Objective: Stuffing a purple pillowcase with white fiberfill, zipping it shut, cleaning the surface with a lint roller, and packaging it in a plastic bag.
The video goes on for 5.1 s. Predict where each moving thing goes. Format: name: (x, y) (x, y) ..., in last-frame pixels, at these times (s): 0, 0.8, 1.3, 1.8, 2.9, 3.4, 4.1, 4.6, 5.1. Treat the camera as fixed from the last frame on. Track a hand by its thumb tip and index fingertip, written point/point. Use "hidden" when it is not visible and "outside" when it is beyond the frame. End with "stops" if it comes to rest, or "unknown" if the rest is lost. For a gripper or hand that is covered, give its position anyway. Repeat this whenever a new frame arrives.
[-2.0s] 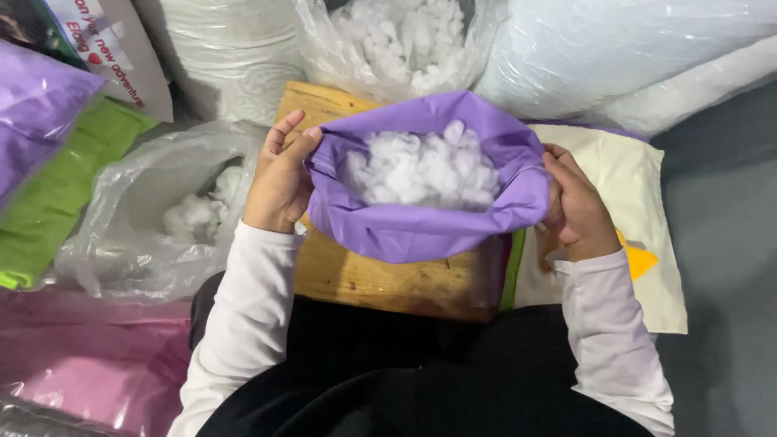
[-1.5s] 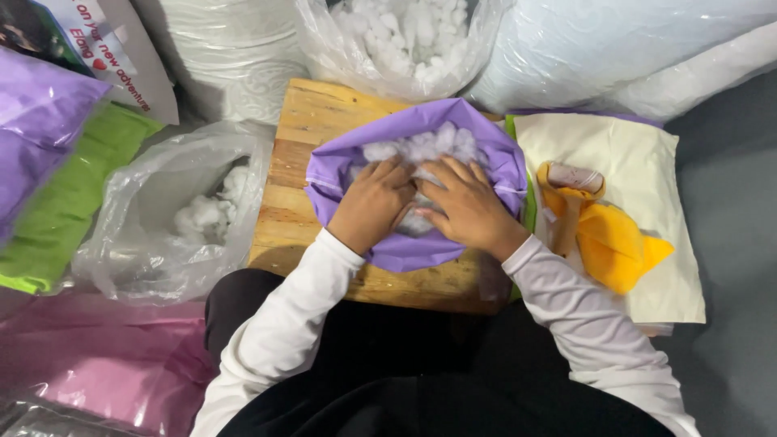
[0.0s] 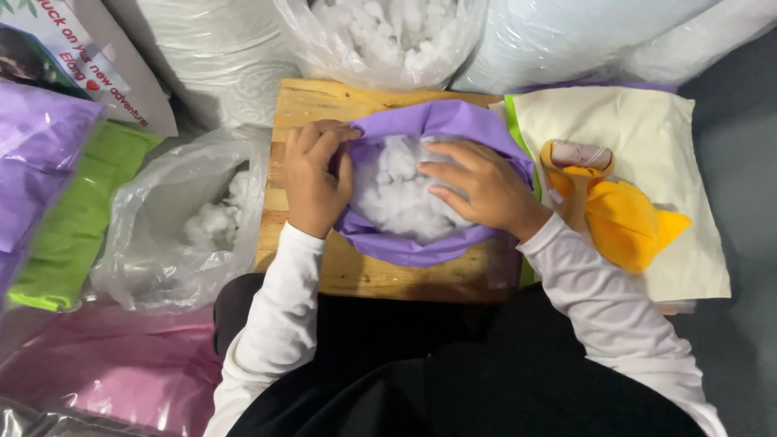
purple pillowcase: (431, 182) (420, 184) (380, 187) (355, 176) (345, 188) stops
handful of white fiberfill: hidden hidden hidden hidden outside (358, 148) (243, 150) (348, 158) (372, 169)
left hand: (345, 152)/(361, 139) (419, 214)/(429, 176) (352, 190)/(342, 159) (344, 196)/(337, 119) (331, 137)/(295, 91) (362, 169)/(352, 123) (213, 145)/(213, 125) (326, 163)/(339, 141) (411, 221)/(352, 104)
right hand: (431, 190)/(420, 169) (451, 197)/(441, 172) (449, 221)/(416, 159) (387, 31)/outside (445, 7)/outside (367, 196)/(349, 131) (355, 178)/(334, 175) (360, 176)/(361, 169) (375, 155)/(378, 136)

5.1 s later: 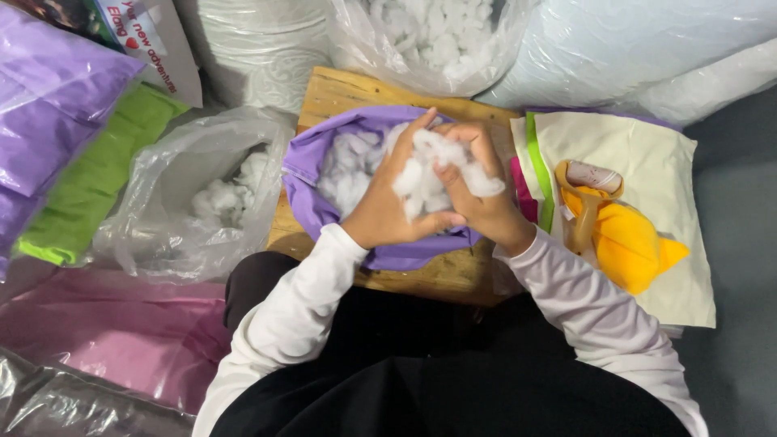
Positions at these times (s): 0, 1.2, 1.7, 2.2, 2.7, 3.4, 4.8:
purple pillowcase: (388, 186) (388, 186) (388, 186) (427, 162) (427, 159) (424, 152) (410, 169)
handful of white fiberfill: (437, 170) (414, 166) hidden hidden hidden hidden hidden
left hand: (467, 225)/(432, 106) (355, 174)/(365, 133) (355, 110)/(332, 78) (332, 114)/(324, 85) (330, 119)/(324, 84) (318, 108)/(292, 85) (400, 147)/(398, 123)
right hand: (441, 157)/(446, 141) (467, 161)/(477, 156) (505, 141)/(513, 136) (537, 131)/(515, 123) (530, 147)/(526, 127) (521, 147)/(520, 130) (485, 59)/(479, 29)

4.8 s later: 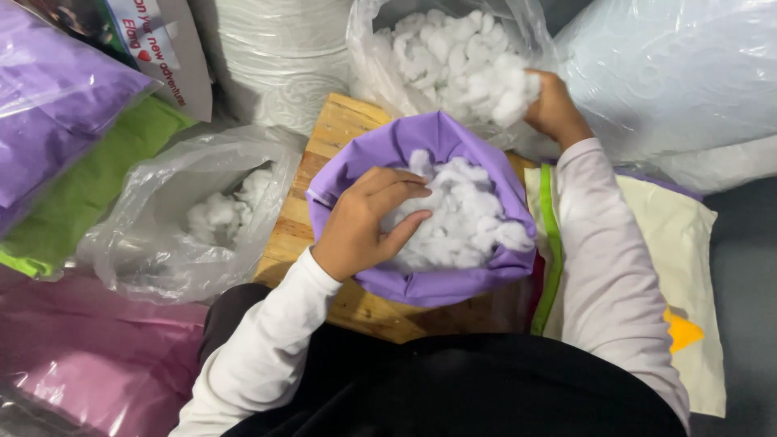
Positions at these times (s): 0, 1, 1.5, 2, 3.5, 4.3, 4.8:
handful of white fiberfill: (500, 90) (362, 214) (405, 219) (319, 201) (420, 213) (432, 236) (447, 234)
left hand: (426, 216)/(427, 192) (462, 292)/(433, 178) (431, 263)/(409, 187) (394, 237)/(384, 191) (423, 247)/(431, 224) (387, 270)/(387, 271) (400, 282)/(414, 287)
right hand: (516, 108)/(512, 78) (422, 259)/(426, 255) (507, 235)/(515, 222) (511, 225)/(488, 211) (428, 260)/(441, 239) (505, 212)/(493, 202) (488, 209)/(492, 207)

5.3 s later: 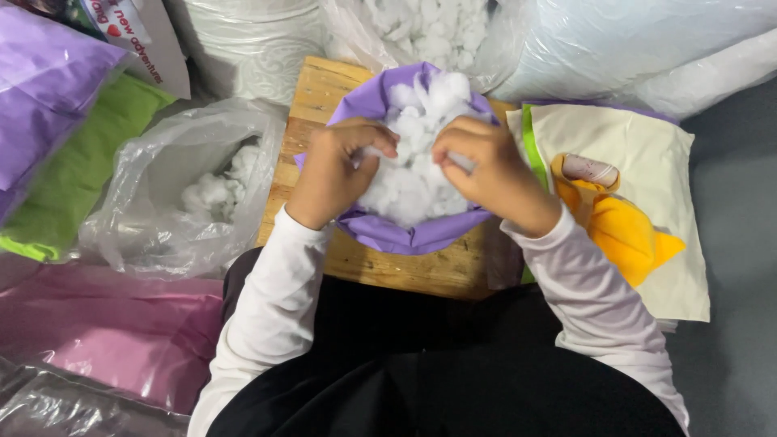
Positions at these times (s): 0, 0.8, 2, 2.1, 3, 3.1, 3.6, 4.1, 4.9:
purple pillowcase: (407, 160) (407, 160) (410, 163) (409, 160) (419, 136) (426, 140) (428, 158) (417, 168) (387, 177)
left hand: (374, 164)/(391, 160) (399, 182)/(406, 158) (361, 155)/(325, 117) (364, 145)/(336, 101) (324, 112)/(318, 74) (316, 111)/(312, 67) (316, 127)/(334, 123) (348, 193)/(338, 121) (362, 160)/(383, 156)
right hand: (442, 159)/(439, 164) (419, 210)/(419, 188) (484, 162)/(501, 173) (482, 158)/(488, 162) (536, 135)/(507, 128) (561, 134)/(533, 116) (530, 164)/(531, 139) (494, 223)/(488, 156) (415, 72)/(418, 26)

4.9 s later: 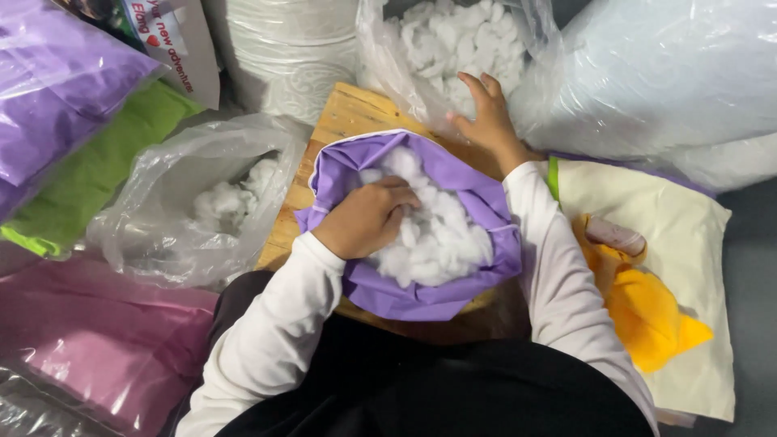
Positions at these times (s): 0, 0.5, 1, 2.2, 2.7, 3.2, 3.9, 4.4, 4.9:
purple pillowcase: (415, 226) (417, 227) (417, 227) (417, 227) (417, 227) (433, 225) (437, 227) (433, 246) (427, 202)
handful of white fiberfill: hidden hidden (482, 87) (429, 188) (434, 202) hidden hidden hidden hidden
left hand: (394, 211)/(415, 208) (399, 234)/(422, 196) (388, 190)/(400, 176) (376, 190)/(391, 192) (421, 231)/(452, 180) (428, 237)/(439, 186) (418, 251)/(432, 216) (372, 258)/(357, 199) (283, 170)/(276, 84)
right hand: (452, 118)/(460, 75) (451, 114)/(458, 75) (481, 94)/(487, 77) (485, 190)/(478, 176) (449, 214)/(446, 189) (527, 267)/(533, 242) (552, 233)/(545, 204) (535, 244)/(524, 221) (572, 223)/(562, 193)

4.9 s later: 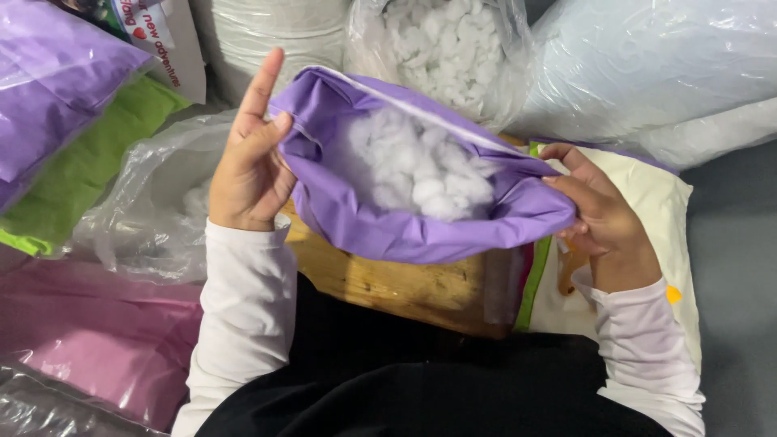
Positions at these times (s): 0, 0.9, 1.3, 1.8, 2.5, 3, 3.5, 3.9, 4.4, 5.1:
purple pillowcase: (419, 170) (400, 190) (391, 180) (396, 216) stops
handful of white fiberfill: hidden hidden (407, 85) (462, 34) (408, 177) (418, 184) (365, 143) (366, 151) (434, 185) (328, 200)
left hand: (289, 127)/(281, 49) (288, 134)/(306, 100) (314, 113)/(308, 84) (396, 193)/(393, 169) (405, 224)/(402, 164) (395, 207)/(404, 168) (356, 181)/(357, 150) (370, 182)/(368, 169) (426, 239)/(433, 214) (291, 179)/(290, 157)
right hand: (551, 182)/(542, 156) (412, 69)/(406, 32) (398, 100)/(395, 91) (474, 61)/(472, 55) (422, 228)/(397, 215) (471, 229)/(464, 213) (451, 250)/(440, 181) (436, 244)/(432, 229) (439, 241)/(430, 232) (420, 244)/(415, 238)

